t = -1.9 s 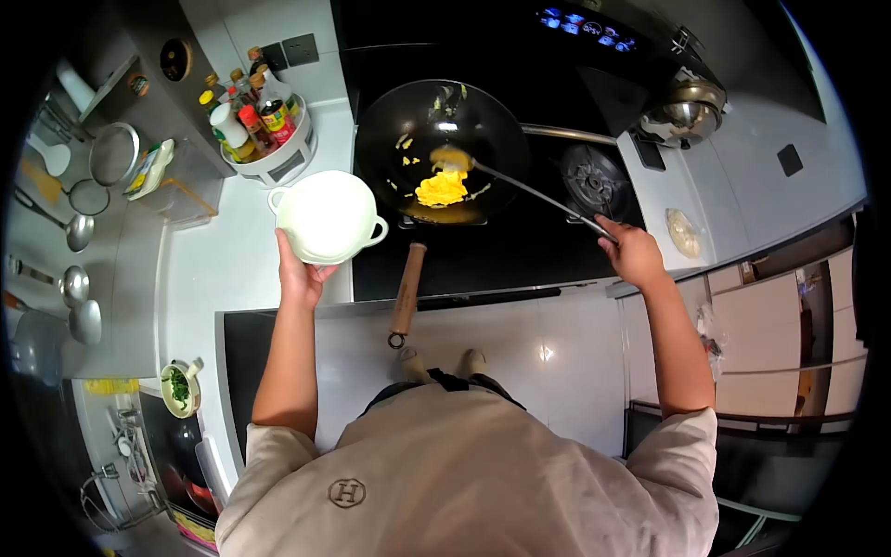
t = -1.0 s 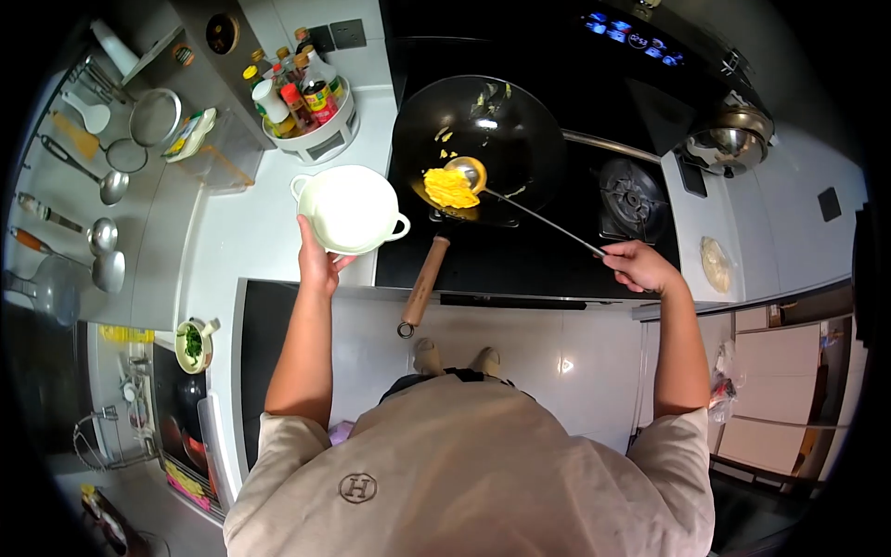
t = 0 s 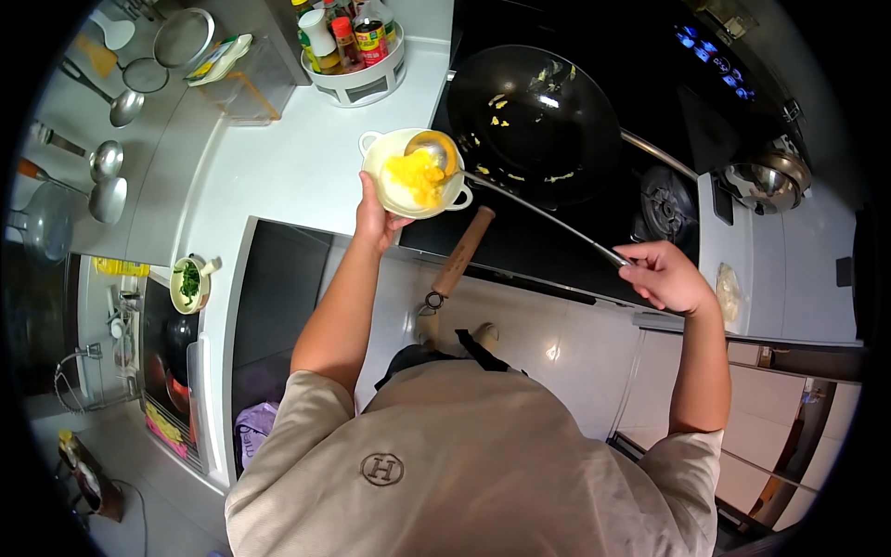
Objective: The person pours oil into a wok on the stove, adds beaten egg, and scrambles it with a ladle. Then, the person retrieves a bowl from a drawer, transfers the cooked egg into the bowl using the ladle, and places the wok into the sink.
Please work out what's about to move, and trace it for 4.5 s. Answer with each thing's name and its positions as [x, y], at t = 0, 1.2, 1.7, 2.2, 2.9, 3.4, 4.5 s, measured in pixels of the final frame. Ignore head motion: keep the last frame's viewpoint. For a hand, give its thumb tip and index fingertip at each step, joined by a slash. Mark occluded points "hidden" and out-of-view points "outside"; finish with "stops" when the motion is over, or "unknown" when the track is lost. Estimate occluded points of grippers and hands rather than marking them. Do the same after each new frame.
white two-handled bowl: [415, 173] [395, 141] [403, 166] [408, 169] [423, 140] [401, 163] [409, 172]
long steel ladle: [526, 206] [585, 147] [594, 166] [577, 160] [584, 160] [599, 198] [586, 214]
yellow scrambled egg: [415, 175] [388, 151] [393, 175] [398, 177] [409, 150] [389, 173] [393, 180]
left hand: [363, 171]/[396, 175] [340, 149]/[372, 143] [351, 164]/[380, 166] [358, 165]/[385, 169] [361, 133]/[395, 134] [350, 161]/[379, 162] [361, 165]/[385, 171]
right hand: [625, 272]/[613, 259] [627, 243]/[635, 216] [638, 244]/[639, 219] [621, 238]/[624, 213] [631, 230]/[633, 207] [670, 270]/[669, 246] [648, 295]/[643, 282]

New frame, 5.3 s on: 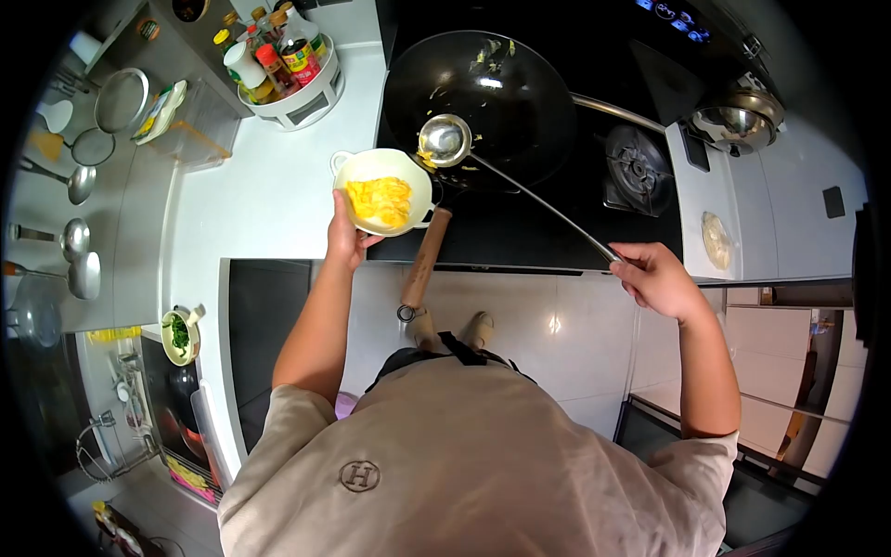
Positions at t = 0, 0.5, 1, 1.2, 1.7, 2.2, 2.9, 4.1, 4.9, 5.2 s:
white two-handled bowl: [383, 192] [380, 191] [367, 184] [373, 185] [376, 183] [364, 191] [372, 188] [310, 190] [288, 184] [288, 184]
long steel ladle: [526, 192] [469, 220] [523, 152] [505, 170] [473, 222] [552, 165] [472, 212] [370, 201] [506, 143] [516, 150]
yellow scrambled egg: [379, 201] [376, 204] [364, 193] [369, 195] [373, 199] [361, 200] [369, 197] [311, 196] [292, 188] [292, 188]
left hand: [336, 190]/[362, 195] [328, 195]/[361, 192] [316, 189]/[349, 188] [320, 187]/[352, 187] [325, 188]/[359, 186] [313, 196]/[344, 194] [321, 193]/[353, 190] [277, 202]/[303, 200] [429, 223]/[427, 229] [459, 248]/[443, 249]
right hand: [613, 268]/[604, 254] [588, 293]/[580, 262] [596, 236]/[598, 210] [592, 254]/[590, 229] [588, 296]/[579, 265] [615, 243]/[618, 219] [575, 291]/[569, 261] [456, 258]/[444, 228] [560, 238]/[562, 223] [573, 233]/[571, 219]

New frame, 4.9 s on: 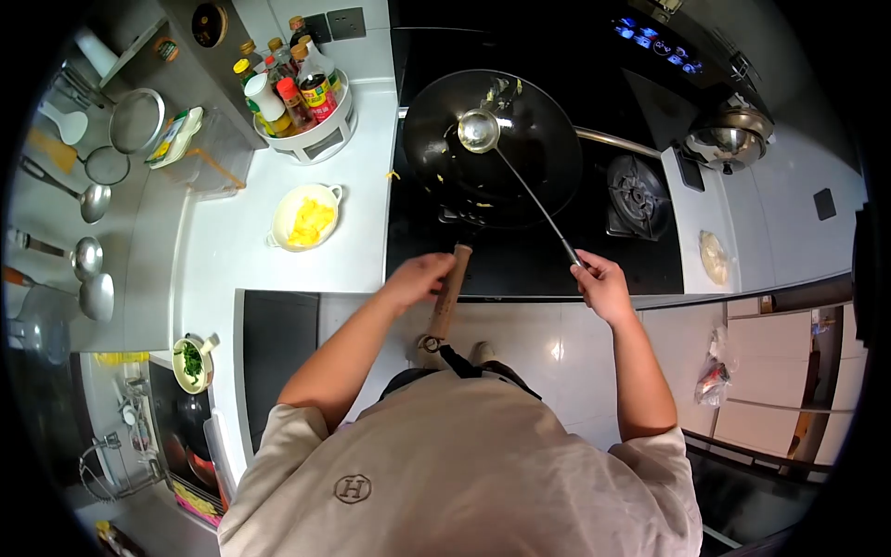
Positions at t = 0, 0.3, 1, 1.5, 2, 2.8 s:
long steel ladle: [521, 181] [530, 188] [312, 339] [181, 487] [157, 450] [192, 415]
black wok with wooden handle: [491, 148] [491, 146] [251, 335] [186, 507] [167, 466] [177, 439]
left hand: [452, 258]/[447, 263] [479, 281]/[463, 283] [366, 456]/[364, 459] [254, 529]/[258, 533] [207, 512]/[209, 517] [205, 497]/[201, 497]
right hand: [572, 269]/[573, 255] [583, 263]/[580, 249] [463, 337]/[438, 317] [240, 472]/[228, 456] [187, 442]/[185, 430] [209, 404]/[209, 399]

